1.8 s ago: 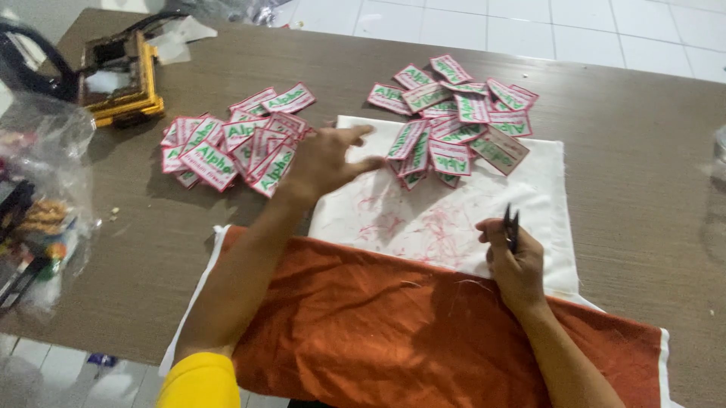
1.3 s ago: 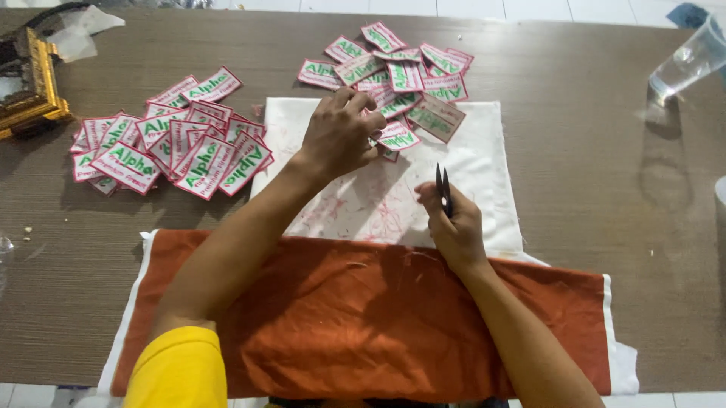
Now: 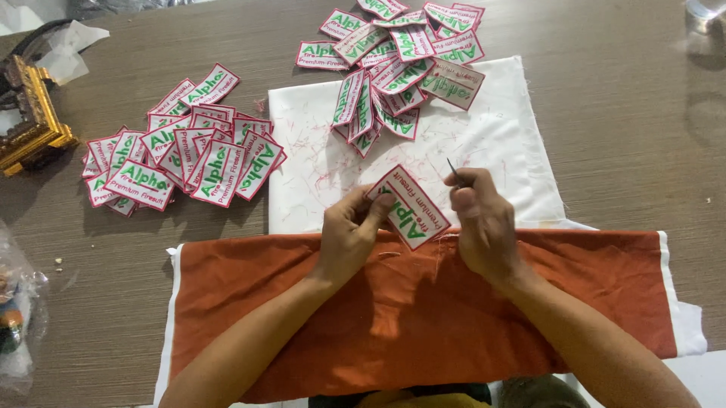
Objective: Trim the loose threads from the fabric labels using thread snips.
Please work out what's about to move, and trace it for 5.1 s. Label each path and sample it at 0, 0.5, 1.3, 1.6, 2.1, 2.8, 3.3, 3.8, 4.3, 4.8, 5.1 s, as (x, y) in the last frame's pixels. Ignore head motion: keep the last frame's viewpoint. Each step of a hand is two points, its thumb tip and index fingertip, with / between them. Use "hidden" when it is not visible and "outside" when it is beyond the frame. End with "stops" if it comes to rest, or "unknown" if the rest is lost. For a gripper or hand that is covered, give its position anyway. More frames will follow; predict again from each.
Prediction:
black thread snips: (458, 177) (431, 212) (451, 199) (443, 193) (443, 196) (433, 183) (433, 194) (428, 196) (441, 184) (431, 198) (434, 202)
red-bordered Alpha fabric label: (408, 207) (404, 226) (400, 227) (399, 209) (401, 208) (398, 192) (402, 190) (401, 209) (403, 214) (399, 217) (397, 220)
left hand: (391, 196)/(396, 194) (388, 208)/(393, 202) (382, 208)/(388, 201) (379, 207)/(379, 194) (385, 210)/(383, 195) (382, 192)/(379, 190) (387, 188)/(386, 160) (386, 197)/(394, 184) (391, 198)/(401, 185) (386, 200)/(394, 188) (387, 202)/(394, 188)
right hand: (463, 190)/(447, 184) (413, 216)/(434, 201) (437, 197)/(443, 189) (440, 199)/(447, 187) (420, 202)/(436, 188) (414, 197)/(435, 173) (412, 195)/(429, 183) (410, 197)/(430, 184) (437, 177)/(438, 178) (411, 199)/(428, 189) (413, 200)/(428, 193)

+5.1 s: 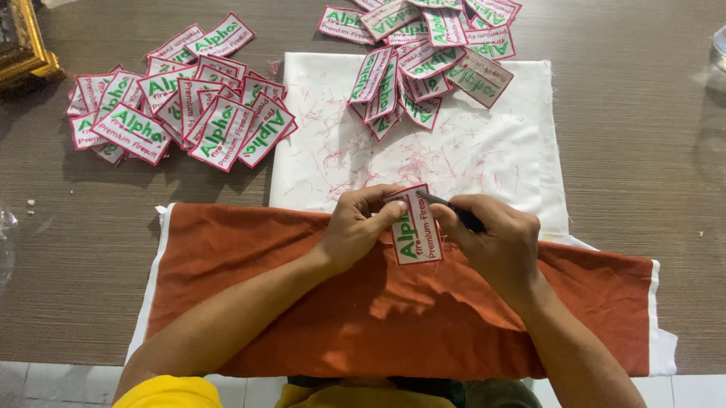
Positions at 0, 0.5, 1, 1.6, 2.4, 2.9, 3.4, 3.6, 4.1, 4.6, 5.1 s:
black thread snips: (456, 211) (493, 196) (468, 199) (445, 200) (446, 207) (447, 207) (464, 207) (468, 193) (447, 199) (465, 211) (444, 212)
red-bordered Alpha fabric label: (414, 224) (426, 225) (431, 214) (426, 205) (422, 210) (423, 213) (426, 216) (435, 192) (431, 198) (426, 208) (422, 211)
right hand: (434, 206)/(450, 201) (474, 175)/(470, 184) (441, 197)/(456, 186) (427, 200)/(450, 190) (425, 198)/(440, 199) (429, 197)/(443, 196) (431, 204)/(435, 198) (446, 189)/(439, 199) (438, 201)/(459, 191) (442, 203)/(459, 196) (431, 215)/(448, 197)

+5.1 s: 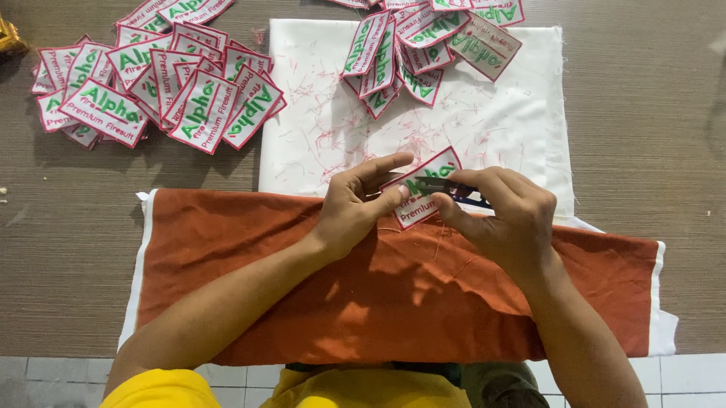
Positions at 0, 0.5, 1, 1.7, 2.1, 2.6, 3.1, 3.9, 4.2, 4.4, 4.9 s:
black thread snips: (448, 189) (458, 191) (492, 182) (475, 189) (495, 168) (472, 191) (463, 189) (534, 145) (488, 170) (502, 160) (533, 151)
red-bordered Alpha fabric label: (424, 188) (424, 190) (428, 192) (420, 193) (429, 177) (431, 197) (430, 197) (436, 205) (430, 193) (440, 181) (462, 161)
left hand: (409, 189)/(413, 151) (407, 192)/(410, 153) (407, 192)/(410, 157) (386, 148)/(404, 157) (408, 183)/(414, 164) (420, 201)/(429, 178) (407, 193)/(416, 175) (405, 198)/(419, 184) (418, 203)/(416, 157) (417, 202)/(419, 190) (382, 157)/(371, 110)
right hand: (434, 193)/(452, 174) (440, 193)/(459, 177) (458, 178)/(479, 163) (438, 188)/(448, 207) (460, 165)/(487, 148) (444, 170)/(441, 172) (435, 193)/(458, 173) (513, 133)/(492, 152) (450, 175)/(456, 172) (469, 164)/(475, 162) (507, 150)/(504, 150)

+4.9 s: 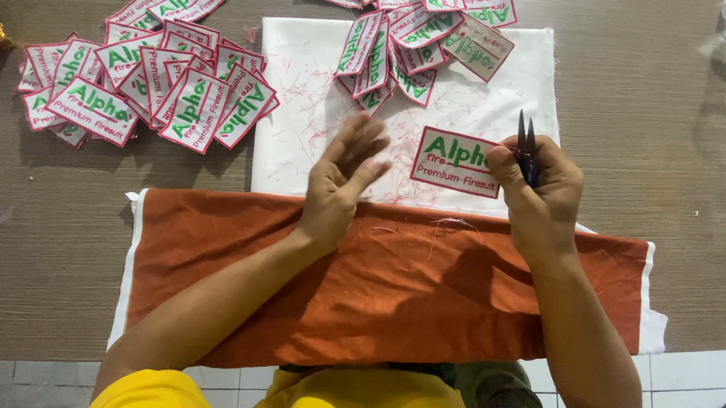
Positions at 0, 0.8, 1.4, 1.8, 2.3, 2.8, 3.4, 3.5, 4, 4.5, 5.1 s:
black thread snips: (528, 153) (442, 188) (438, 189) (479, 185) (433, 227) (454, 193) (447, 205) (464, 201) (470, 189) (444, 202) (468, 187)
red-bordered Alpha fabric label: (457, 163) (437, 175) (433, 181) (436, 187) (444, 176) (426, 184) (424, 225) (425, 223) (421, 209) (417, 206) (420, 211)
left hand: (378, 159)/(367, 112) (401, 182)/(407, 169) (410, 194)/(416, 175) (399, 178)/(409, 173) (403, 181)/(411, 167) (398, 179)/(402, 166) (405, 202)/(414, 188) (406, 200)/(414, 186) (411, 195)/(414, 180) (406, 191)/(410, 180) (411, 196)/(415, 181)
right hand: (502, 152)/(498, 152) (426, 192)/(454, 178) (424, 193)/(449, 182) (448, 179)/(455, 179) (437, 194)/(444, 186) (432, 194)/(455, 178) (428, 199)/(446, 196) (438, 193)/(452, 191) (443, 186)/(449, 183) (424, 201)/(450, 199) (448, 182)/(451, 192)

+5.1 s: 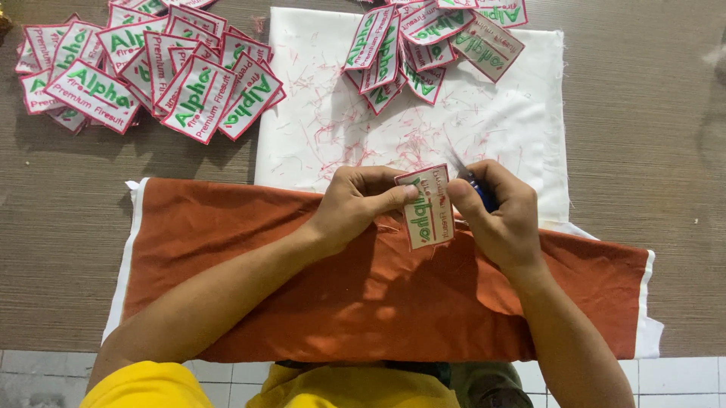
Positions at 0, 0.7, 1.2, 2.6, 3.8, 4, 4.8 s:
black thread snips: (474, 185) (456, 197) (546, 149) (469, 177) (468, 195) (467, 194) (463, 213)
red-bordered Alpha fabric label: (425, 207) (424, 209) (426, 193) (396, 171) (394, 190) stops
left hand: (417, 192)/(421, 177) (419, 190)/(420, 176) (414, 188)/(416, 171) (401, 176)/(398, 145) (402, 190)/(386, 169) (402, 191)/(393, 153) (402, 199)/(400, 149)
right hand: (454, 178)/(457, 189) (435, 191)/(450, 194) (513, 139)/(492, 153) (450, 176)/(473, 165) (446, 194)/(470, 186) (444, 192)/(467, 180) (440, 218)/(456, 201)

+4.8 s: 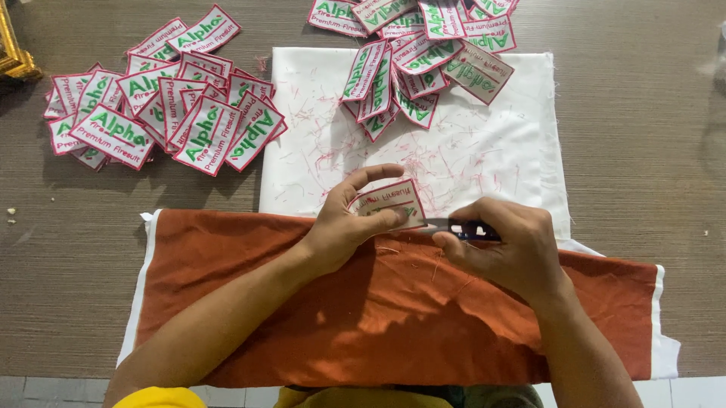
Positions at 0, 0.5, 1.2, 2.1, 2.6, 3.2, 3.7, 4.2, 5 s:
black thread snips: (461, 229) (449, 228) (453, 223) (465, 209) (519, 199) (497, 189) (464, 204) (455, 208) (478, 213)
red-bordered Alpha fabric label: (389, 209) (391, 215) (389, 211) (402, 218) (441, 189) (429, 185) (411, 191) (430, 228) (427, 227)
left hand: (401, 217)/(398, 169) (404, 226)/(407, 179) (405, 222)/(405, 177) (421, 231)/(421, 204) (395, 188)/(401, 182) (392, 181)/(393, 170) (389, 176)/(392, 170) (415, 205)/(420, 200) (415, 206)/(419, 198)
right hand: (438, 235)/(453, 217) (436, 229)/(449, 216) (437, 227)/(453, 209) (425, 217)/(430, 197) (490, 192)/(477, 193) (465, 186)/(480, 169) (450, 199)/(443, 197) (446, 203)/(437, 213) (454, 197)/(446, 213)

